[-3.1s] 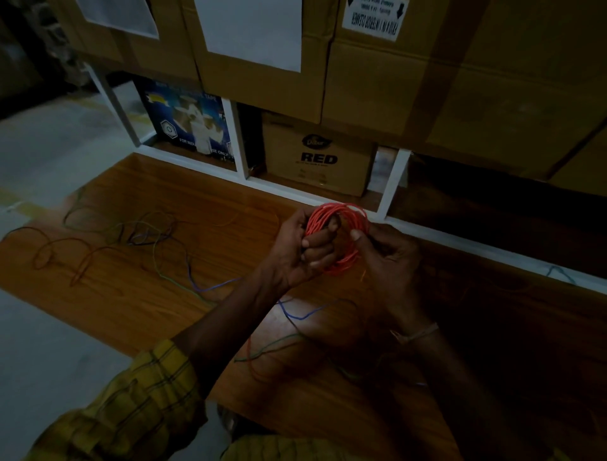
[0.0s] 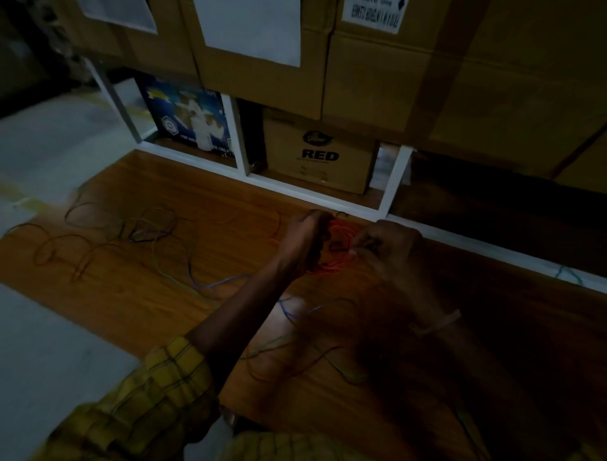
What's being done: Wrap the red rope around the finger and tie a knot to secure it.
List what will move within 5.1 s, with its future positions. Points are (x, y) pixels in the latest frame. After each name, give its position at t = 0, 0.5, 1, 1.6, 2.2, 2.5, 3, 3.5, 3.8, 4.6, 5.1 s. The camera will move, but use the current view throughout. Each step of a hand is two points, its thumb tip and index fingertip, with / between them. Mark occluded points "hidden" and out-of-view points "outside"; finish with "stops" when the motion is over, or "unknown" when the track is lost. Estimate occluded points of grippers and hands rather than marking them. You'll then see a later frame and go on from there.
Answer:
coiled red rope: hidden (335, 244) (339, 242) (342, 246) (345, 248) (350, 249) (351, 250) (359, 255) (363, 251) (370, 253) (369, 254)
black cable tie: hidden (342, 215) (344, 211) (355, 219) (366, 219) (371, 220) (368, 213) (378, 220) (374, 214) stops

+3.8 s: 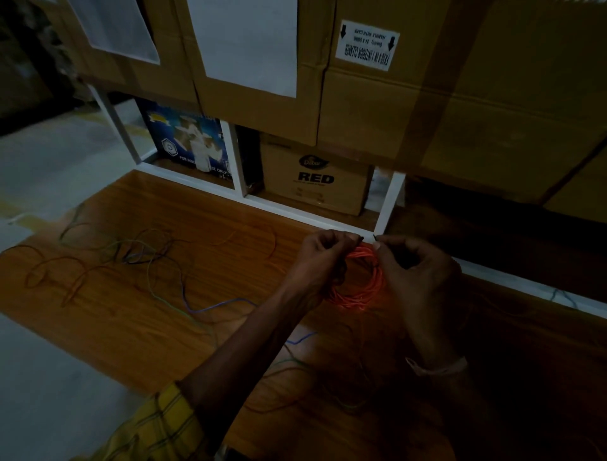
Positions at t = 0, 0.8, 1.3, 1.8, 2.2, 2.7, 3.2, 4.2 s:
black cable tie: (368, 241) (371, 241) (370, 242) (371, 245) (373, 248) (377, 249) (376, 253) (368, 250)
left hand: (353, 239)/(354, 250) (360, 238)/(362, 252) (358, 239)/(362, 251) (357, 242)/(363, 250) (360, 247)/(363, 251) (363, 248)/(368, 252) (364, 251)/(368, 253) (356, 248)/(358, 253)
right hand: (379, 245)/(379, 237) (380, 248)/(381, 243) (378, 250)/(379, 244) (378, 252)/(381, 244) (380, 258)/(385, 249) (382, 259)/(388, 252) (385, 266)/(394, 256) (379, 245)/(381, 243)

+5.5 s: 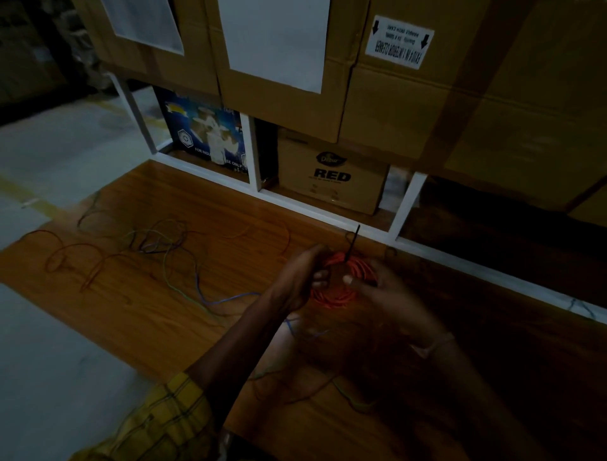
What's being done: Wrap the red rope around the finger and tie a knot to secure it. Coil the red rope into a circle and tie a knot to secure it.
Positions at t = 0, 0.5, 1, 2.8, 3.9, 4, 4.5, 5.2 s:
coiled red rope: (340, 279) (333, 258) (327, 239) hidden (330, 236) stops
long red rope: (74, 259) (74, 259) (74, 259) (74, 259) (156, 307) (162, 308) (214, 233) (245, 185)
black cable tie: (352, 243) (344, 230) (338, 218) stops

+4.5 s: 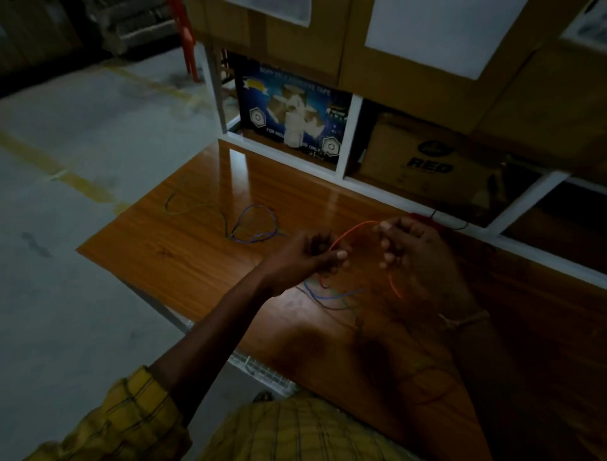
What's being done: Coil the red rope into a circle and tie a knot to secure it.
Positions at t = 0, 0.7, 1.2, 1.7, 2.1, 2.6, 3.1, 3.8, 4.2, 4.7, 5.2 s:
long red rope: (356, 230) (400, 182) (344, 202) (358, 225) (356, 207) (338, 189) (357, 207) (357, 188) (377, 208) (380, 216) (373, 189)
left hand: (339, 255)/(342, 253) (336, 246)/(341, 255) (345, 168)/(365, 172) (361, 204)/(374, 209) (346, 203)/(375, 217) (341, 151)/(352, 155) (355, 193)/(358, 206) (364, 152)/(378, 162) (384, 190)/(382, 198) (398, 198)/(422, 214) (378, 164)/(395, 163)
right hand: (384, 226)/(376, 230) (487, 137)/(485, 141) (361, 256)/(359, 255) (390, 220)/(389, 222) (425, 171)/(427, 161) (327, 259)/(317, 259) (461, 150)/(431, 159) (346, 250)/(339, 263) (440, 223)/(422, 224) (430, 186)/(426, 194) (357, 276)/(350, 276)

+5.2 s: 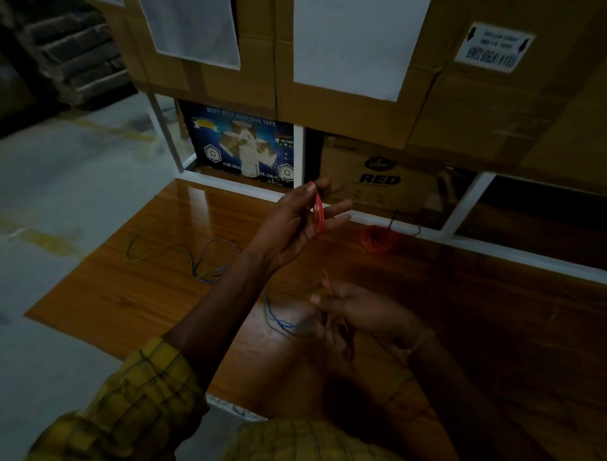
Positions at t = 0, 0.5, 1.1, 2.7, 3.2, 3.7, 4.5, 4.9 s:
long red rope: (319, 211) (330, 239) (327, 209) (328, 219) (315, 215) (334, 240) (316, 212) (332, 244)
left hand: (315, 189)/(333, 185) (333, 222)/(342, 228) (328, 192)/(358, 195) (332, 203)/(364, 213) (323, 203)/(332, 201) (342, 223)/(360, 237) (324, 203)/(329, 203) (339, 230)/(353, 238)
right hand: (311, 300)/(306, 300) (408, 198)/(386, 209) (350, 230)/(338, 242) (369, 217)/(366, 227) (336, 296)/(329, 296) (410, 180)/(398, 193) (362, 272)/(348, 267) (415, 172)/(400, 186)

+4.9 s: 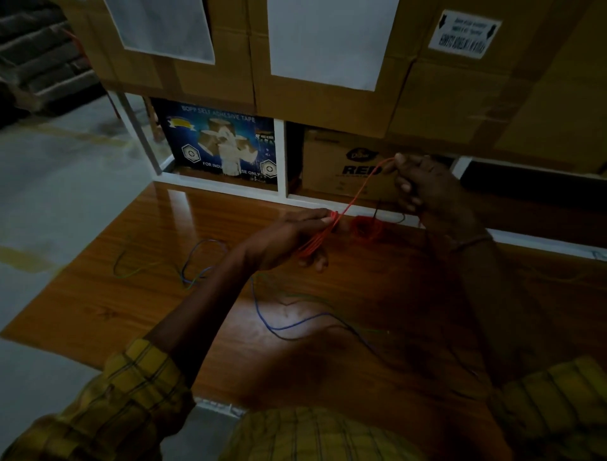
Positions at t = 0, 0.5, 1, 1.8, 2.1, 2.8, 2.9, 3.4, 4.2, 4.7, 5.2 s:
long red rope: (322, 235) (326, 197) (327, 221) (323, 197) (331, 215) (338, 209) (336, 203) (333, 217) (322, 193) (332, 222) (332, 224)
left hand: (327, 220)/(342, 228) (326, 176)/(350, 176) (330, 207)/(342, 212) (322, 175)/(337, 177) (334, 200)/(343, 206) (341, 189)/(367, 199) (337, 181)/(362, 186) (338, 209)/(342, 210) (320, 174)/(336, 172) (335, 212)/(348, 212) (330, 207)/(356, 213)
right hand: (398, 159)/(384, 173) (316, 267)/(307, 276) (406, 186)/(393, 200) (333, 272)/(325, 281) (389, 224)/(377, 231) (348, 241)/(340, 253) (336, 258)/(328, 275) (405, 179)/(388, 190) (321, 261)/(315, 275) (413, 165)/(397, 179) (375, 200)/(371, 205)

